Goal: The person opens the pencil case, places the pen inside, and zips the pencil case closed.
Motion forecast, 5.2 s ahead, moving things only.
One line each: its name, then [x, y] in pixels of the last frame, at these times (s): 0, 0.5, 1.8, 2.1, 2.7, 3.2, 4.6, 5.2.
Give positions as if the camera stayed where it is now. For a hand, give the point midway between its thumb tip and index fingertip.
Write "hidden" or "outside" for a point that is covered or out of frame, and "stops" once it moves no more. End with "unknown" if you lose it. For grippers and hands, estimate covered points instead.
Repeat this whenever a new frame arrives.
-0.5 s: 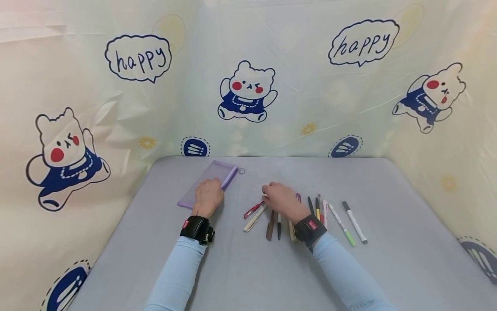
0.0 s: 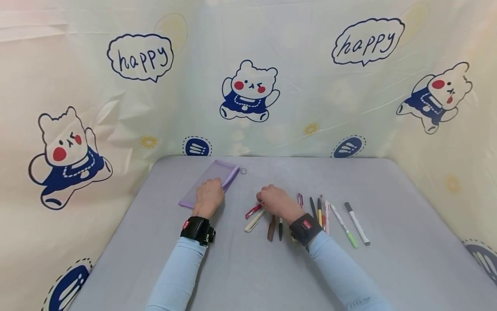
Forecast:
purple mesh pencil case: [209, 183] [210, 185] [220, 196] [221, 198] stops
red and white pen: [257, 208] [255, 207] [253, 192] [250, 190] [241, 193] hidden hidden hidden
right hand: [253, 204] [250, 204] [245, 194] [242, 191] [233, 192] [231, 190] [249, 201] [250, 213]

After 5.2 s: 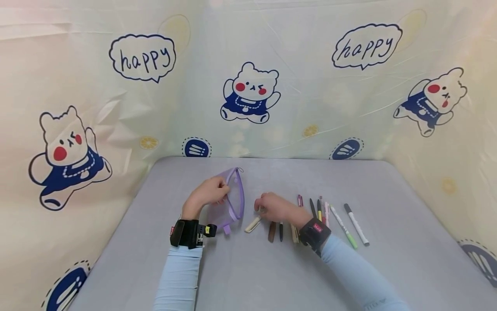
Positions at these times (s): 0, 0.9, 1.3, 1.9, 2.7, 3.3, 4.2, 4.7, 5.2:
cream pen: [256, 221] [253, 219] [255, 213] [259, 199] [250, 197] [241, 193] hidden hidden hidden
right hand: [251, 214] [249, 215] [253, 209] [255, 202] [243, 198] [233, 195] [239, 191] [258, 198] [267, 207]

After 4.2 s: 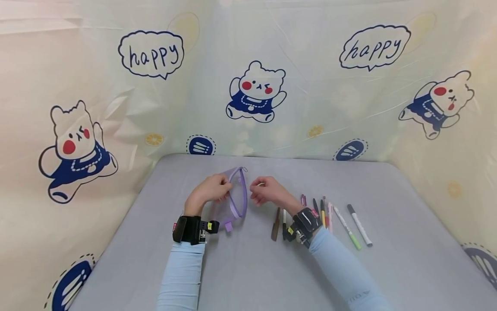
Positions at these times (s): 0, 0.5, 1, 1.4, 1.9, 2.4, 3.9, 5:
dark brown pen: [276, 222] [276, 222] [276, 222] [276, 222] [277, 219] [274, 208] hidden hidden
right hand: [243, 190] [262, 197] [271, 206] [268, 214] [267, 216] [266, 206] [236, 190] [274, 201]

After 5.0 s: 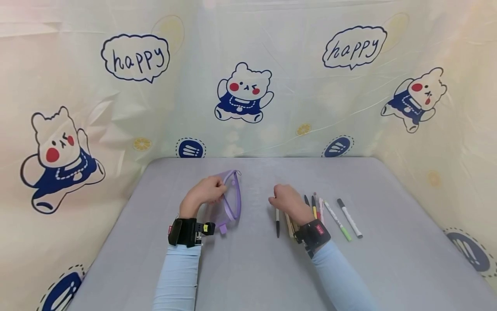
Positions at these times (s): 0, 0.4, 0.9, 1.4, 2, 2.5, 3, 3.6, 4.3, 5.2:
black and white pen: [277, 219] [277, 218] [277, 217] [278, 212] [268, 204] [257, 197] [246, 196] hidden hidden hidden
right hand: [266, 199] [268, 207] [269, 210] [268, 207] [258, 199] [248, 192] [236, 192] [225, 191] [240, 198] [275, 202]

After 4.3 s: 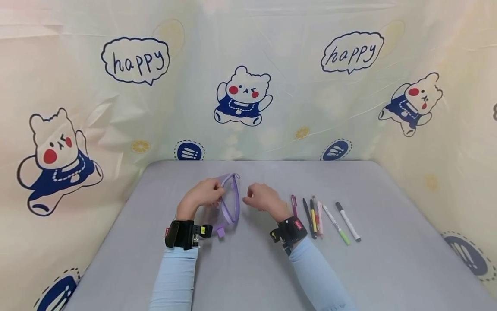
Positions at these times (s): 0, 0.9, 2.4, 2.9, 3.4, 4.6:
cream pen: [288, 228] [288, 228] [278, 210] [263, 203] [253, 200] hidden
right hand: [239, 200] [273, 204] [263, 201] [251, 197] [241, 194] [228, 190]

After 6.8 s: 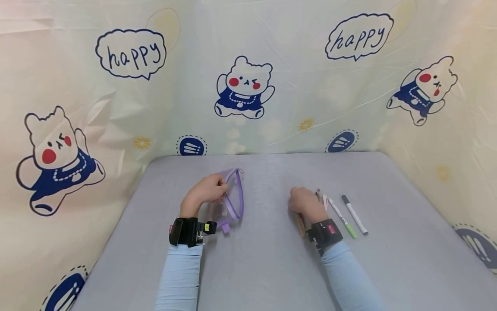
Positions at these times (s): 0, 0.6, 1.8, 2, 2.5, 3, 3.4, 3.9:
tan wood-colored pen: [299, 220] [299, 219] [272, 206] [268, 206] [257, 201] [243, 198] [239, 196] hidden
right hand: [285, 206] [284, 205] [261, 192] [257, 193] [246, 189] [234, 190] [230, 187] [226, 186]

